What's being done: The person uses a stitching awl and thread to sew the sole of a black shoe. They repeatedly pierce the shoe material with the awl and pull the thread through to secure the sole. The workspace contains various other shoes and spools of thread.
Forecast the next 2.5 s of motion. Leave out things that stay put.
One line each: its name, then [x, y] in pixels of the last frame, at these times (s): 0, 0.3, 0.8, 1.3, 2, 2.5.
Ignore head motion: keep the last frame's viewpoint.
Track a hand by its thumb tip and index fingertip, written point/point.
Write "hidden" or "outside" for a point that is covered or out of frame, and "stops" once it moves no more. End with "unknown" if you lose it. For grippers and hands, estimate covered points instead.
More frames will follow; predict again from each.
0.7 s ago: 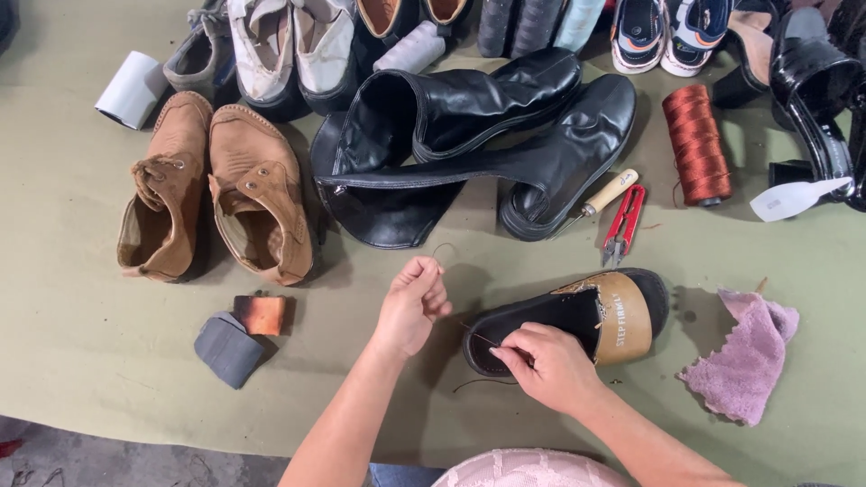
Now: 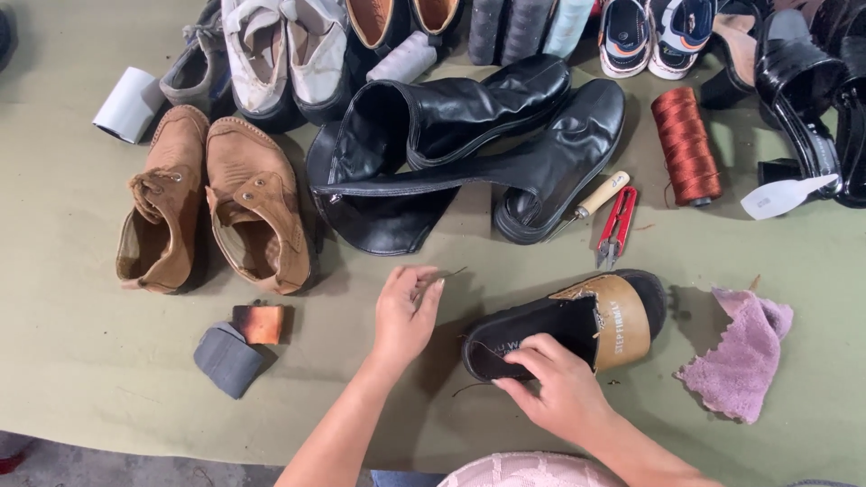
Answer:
wooden-handled stitching awl: [594, 202] [594, 202] [600, 197] [628, 239] [528, 374] [530, 372]
red thread snips: [616, 227] [616, 227] [616, 227] [608, 248] [626, 243] [626, 243]
length of brown thread: [487, 350] [530, 365] [561, 369] [561, 369] [561, 369] hidden
left hand: [437, 285]/[438, 273] [451, 302]/[459, 297] [480, 366]/[462, 340] [471, 357]/[466, 338] stops
right hand: [501, 379]/[508, 359] [581, 328]/[608, 293] [601, 220]/[584, 207] [633, 261]/[635, 236] [537, 389]/[525, 359] [537, 390]/[527, 359]

